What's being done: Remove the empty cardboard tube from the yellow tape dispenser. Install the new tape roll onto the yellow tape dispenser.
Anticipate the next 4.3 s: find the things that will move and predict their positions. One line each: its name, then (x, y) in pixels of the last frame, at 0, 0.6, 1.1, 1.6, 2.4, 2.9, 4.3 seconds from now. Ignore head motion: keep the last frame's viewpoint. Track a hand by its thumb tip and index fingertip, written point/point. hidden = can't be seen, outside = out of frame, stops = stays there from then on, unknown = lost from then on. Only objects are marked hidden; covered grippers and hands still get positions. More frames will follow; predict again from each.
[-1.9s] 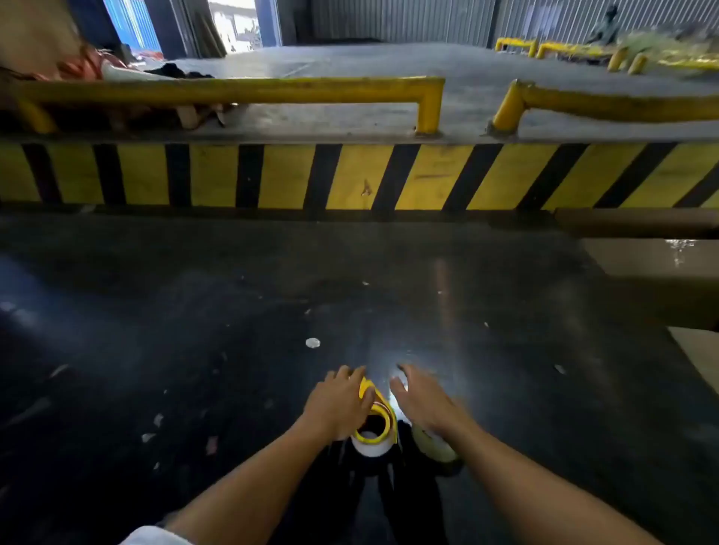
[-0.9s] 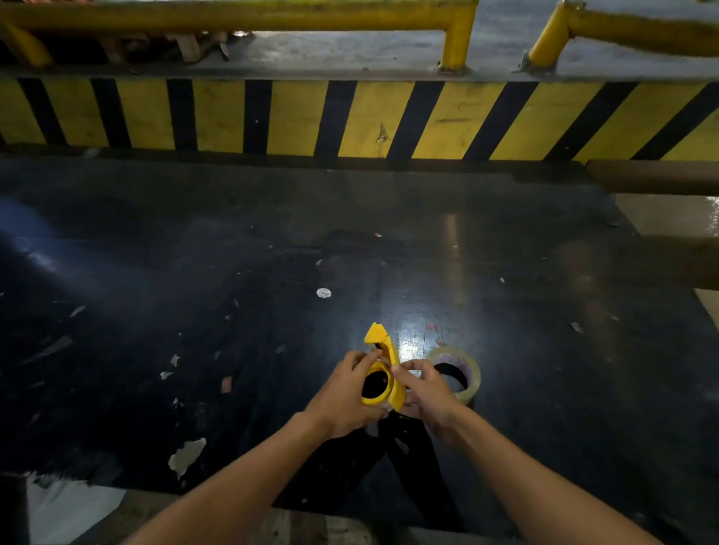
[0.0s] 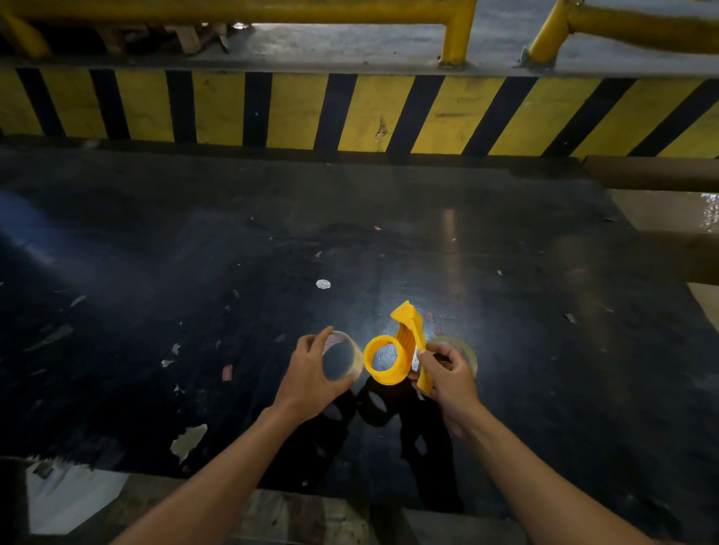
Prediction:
yellow tape dispenser: (400, 348) (442, 345) (531, 347) (538, 368) (471, 343) (478, 330) (450, 327)
empty cardboard tube: (338, 358) (332, 374) stops
clear tape roll: (452, 361) (452, 361) (452, 361) (461, 356) (454, 350) (472, 344) (462, 353)
left hand: (355, 378)/(329, 328) (355, 391)/(321, 341) (467, 384)/(453, 330) (474, 381)/(461, 337) (471, 379)/(453, 321) (464, 368)/(446, 304) (466, 365)/(435, 297)
right hand: (419, 351)/(424, 346) (464, 348)/(466, 346) (554, 356)/(560, 355) (560, 378)/(566, 379) (480, 356)/(486, 350) (490, 343)/(495, 330) (473, 348)/(474, 315)

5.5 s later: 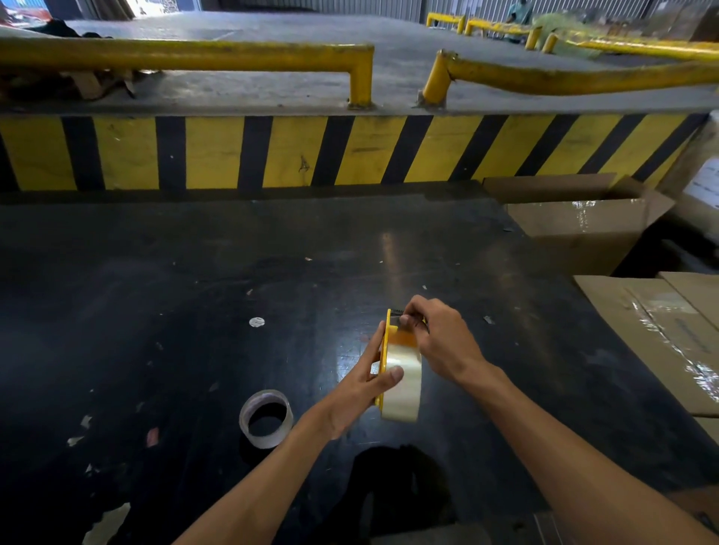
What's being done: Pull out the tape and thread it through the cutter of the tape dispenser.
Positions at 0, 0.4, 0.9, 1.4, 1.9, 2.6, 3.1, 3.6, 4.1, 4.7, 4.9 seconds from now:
yellow tape dispenser: (397, 348) (406, 347) (408, 357) (412, 366) (406, 368) (402, 359) (412, 355) (415, 350) (415, 350) (404, 317) (409, 314)
clear tape roll: (401, 380) (410, 383) (410, 396) (411, 405) (401, 407) (397, 396) (407, 395) (409, 388) (405, 387) (395, 347) (396, 336)
left hand: (413, 372)/(390, 321) (419, 383)/(398, 326) (423, 383)/(403, 329) (426, 392)/(411, 333) (412, 395)/(398, 340) (409, 385)/(391, 329) (420, 385)/(406, 326) (423, 389)/(412, 326) (416, 386)/(409, 325) (394, 332)/(389, 306) (366, 312)/(377, 305)
right hand: (404, 315)/(408, 323) (415, 303)/(421, 313) (413, 313)/(421, 324) (402, 321)/(417, 330) (410, 312)/(417, 330) (418, 327)/(421, 330) (416, 313)/(421, 320) (423, 299)/(428, 309) (429, 311)/(427, 325) (427, 332)/(410, 327) (429, 331)/(416, 318)

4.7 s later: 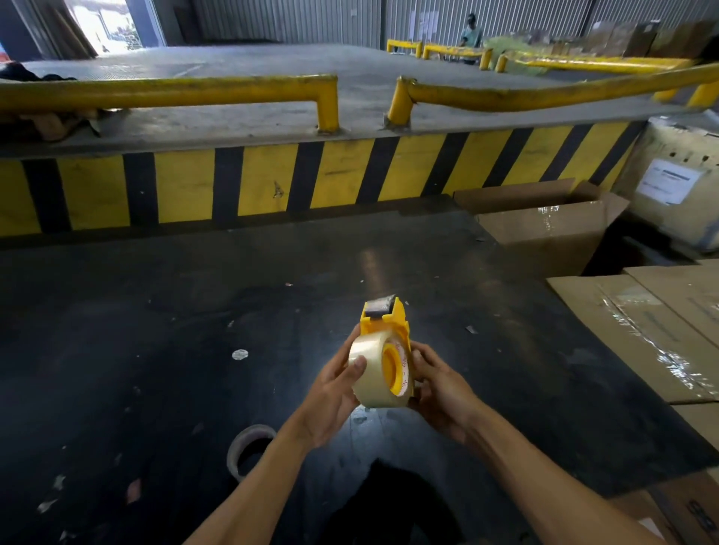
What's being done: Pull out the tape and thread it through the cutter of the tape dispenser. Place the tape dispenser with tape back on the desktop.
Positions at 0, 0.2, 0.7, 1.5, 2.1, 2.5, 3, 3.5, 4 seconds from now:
yellow tape dispenser: (386, 337) (391, 334) (392, 314) (402, 337) (402, 357) (400, 368) (384, 361) (381, 376) (369, 408)
clear tape roll: (381, 369) (380, 357) (370, 329) hidden hidden hidden (370, 368) (368, 391) (364, 426)
left hand: (378, 355)/(372, 328) (349, 337)/(360, 328) (351, 305)/(351, 279) (394, 356)/(384, 300) (391, 374)/(388, 318) (394, 383)/(388, 325) (388, 381)/(364, 336) (376, 386)/(361, 348) (363, 436)/(350, 395)
right hand: (411, 351)/(394, 346) (412, 350)/(399, 337) (402, 337)/(401, 298) (406, 280)/(404, 277) (402, 297)/(400, 300) (402, 314)/(401, 320) (387, 342)/(388, 320) (388, 364)/(388, 337) (375, 387)/(368, 368)

